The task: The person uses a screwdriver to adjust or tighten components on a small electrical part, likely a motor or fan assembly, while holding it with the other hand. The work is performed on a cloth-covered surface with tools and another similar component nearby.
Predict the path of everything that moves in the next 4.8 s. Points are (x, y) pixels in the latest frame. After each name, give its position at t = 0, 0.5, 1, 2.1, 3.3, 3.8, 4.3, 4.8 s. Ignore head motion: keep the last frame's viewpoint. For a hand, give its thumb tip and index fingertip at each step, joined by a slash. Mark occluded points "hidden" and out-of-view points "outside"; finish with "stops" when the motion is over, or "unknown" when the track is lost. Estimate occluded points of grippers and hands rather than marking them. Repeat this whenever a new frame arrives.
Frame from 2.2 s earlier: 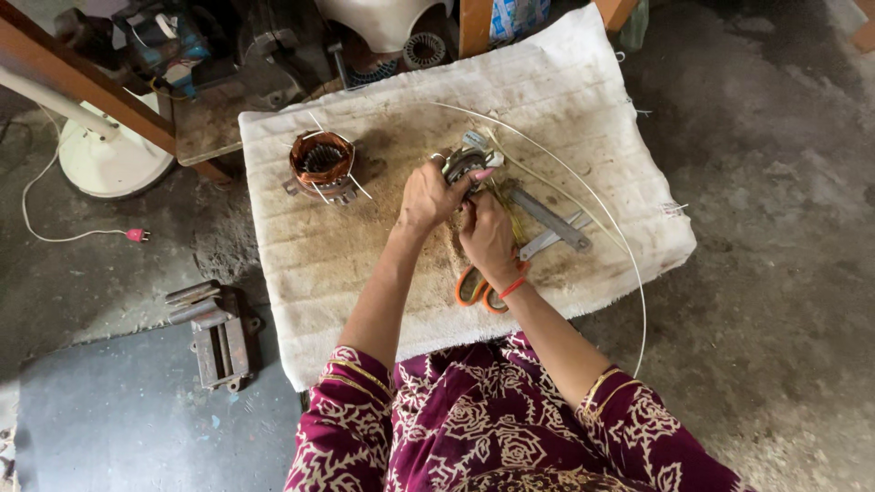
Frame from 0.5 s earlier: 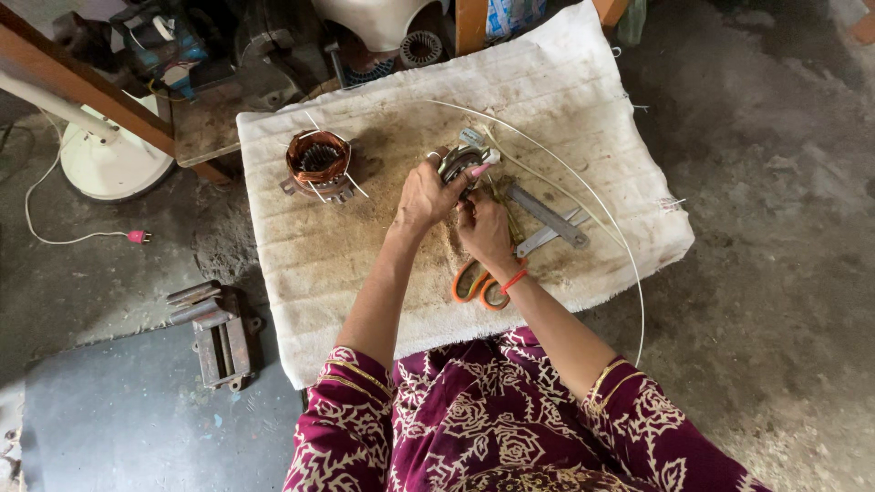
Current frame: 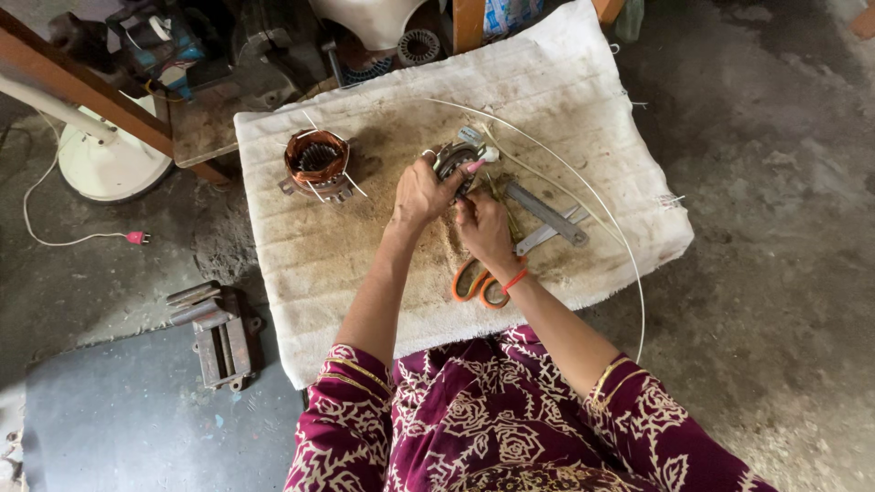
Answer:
right hand: (463, 202)/(460, 203) (462, 205)/(460, 201) (464, 201)/(461, 200) (463, 201)/(464, 199) (459, 200)/(460, 203) (458, 201)/(463, 202) (526, 216)/(531, 199) (517, 215)/(527, 203)

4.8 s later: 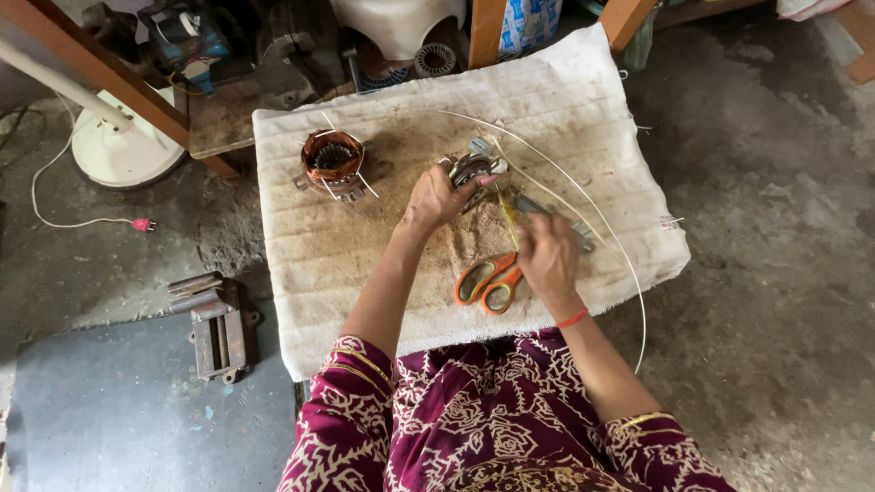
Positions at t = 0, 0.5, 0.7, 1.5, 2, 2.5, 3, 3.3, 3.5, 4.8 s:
yellow-handled screwdriver: (509, 219) (494, 231) (487, 228) (482, 218) (485, 217) (484, 219) (480, 218) (481, 217) (477, 217) (474, 213)
right hand: (521, 227)/(531, 216) (501, 245)/(505, 238) (496, 242)/(498, 231) (491, 236)/(489, 220) (492, 229)/(489, 220) (487, 227)/(492, 227) (490, 223)/(493, 224) (483, 219)/(491, 218) stops

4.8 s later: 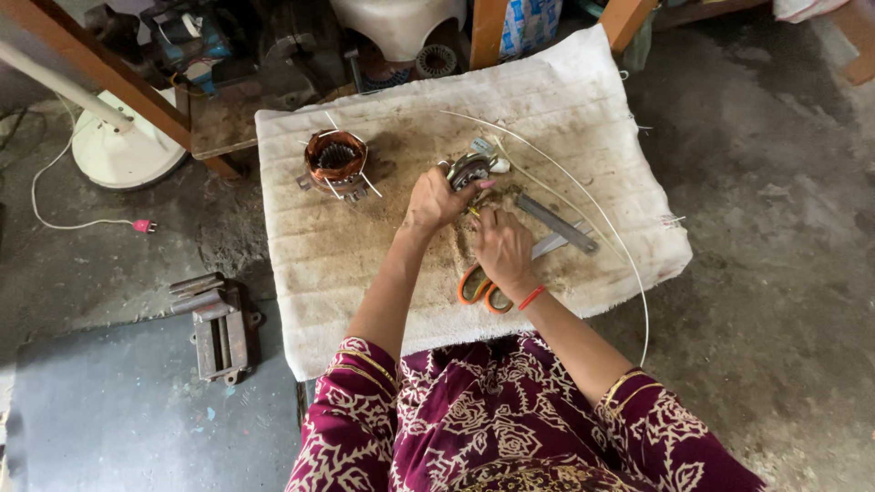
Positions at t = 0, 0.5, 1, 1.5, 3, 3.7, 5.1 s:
yellow-handled screwdriver: (476, 213) (480, 216) (492, 228) (499, 220) (489, 215) stops
left hand: (480, 186)/(451, 183) (482, 188)/(452, 170) (483, 183)/(459, 172) (482, 183)/(467, 172) (484, 186)/(454, 179) (484, 188)/(457, 178) (487, 180)/(463, 157)
right hand: (480, 219)/(487, 218) (478, 220)/(484, 228) (495, 232)/(504, 241) (500, 226)/(504, 219) (486, 226)/(491, 225) (493, 219)/(496, 217) (496, 218)/(503, 221)

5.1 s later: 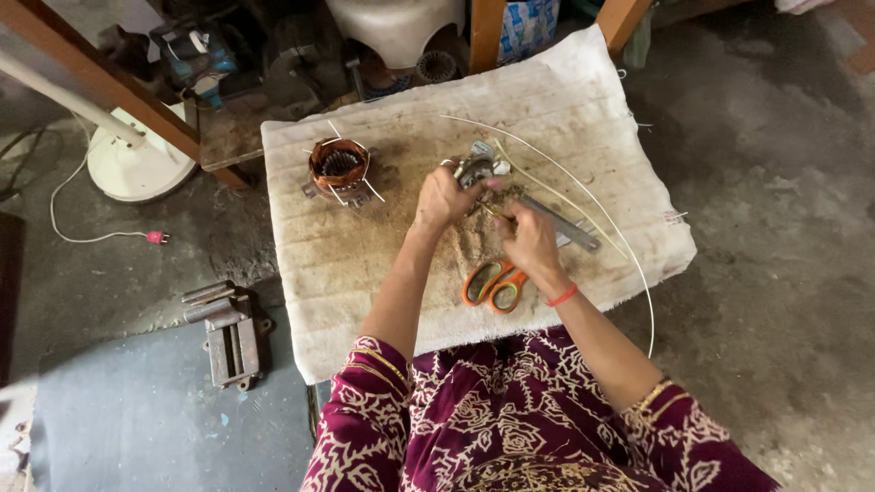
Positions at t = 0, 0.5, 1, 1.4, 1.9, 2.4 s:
silver metal motor part: (474, 174) (470, 178) (463, 198) (460, 198) (462, 195) (466, 193)
yellow-handled screwdriver: (498, 216) (517, 196) (514, 204) (504, 211) stops
left hand: (488, 182)/(465, 161) (461, 136)/(455, 156) (492, 153)/(470, 166) (491, 154)/(494, 143) (493, 153)/(457, 163) (512, 157)/(469, 171)
right hand: (499, 220)/(506, 222) (518, 197)/(525, 198) (515, 208)/(520, 207) (503, 214)/(511, 214) (500, 220)/(510, 221) (503, 218)/(516, 227)

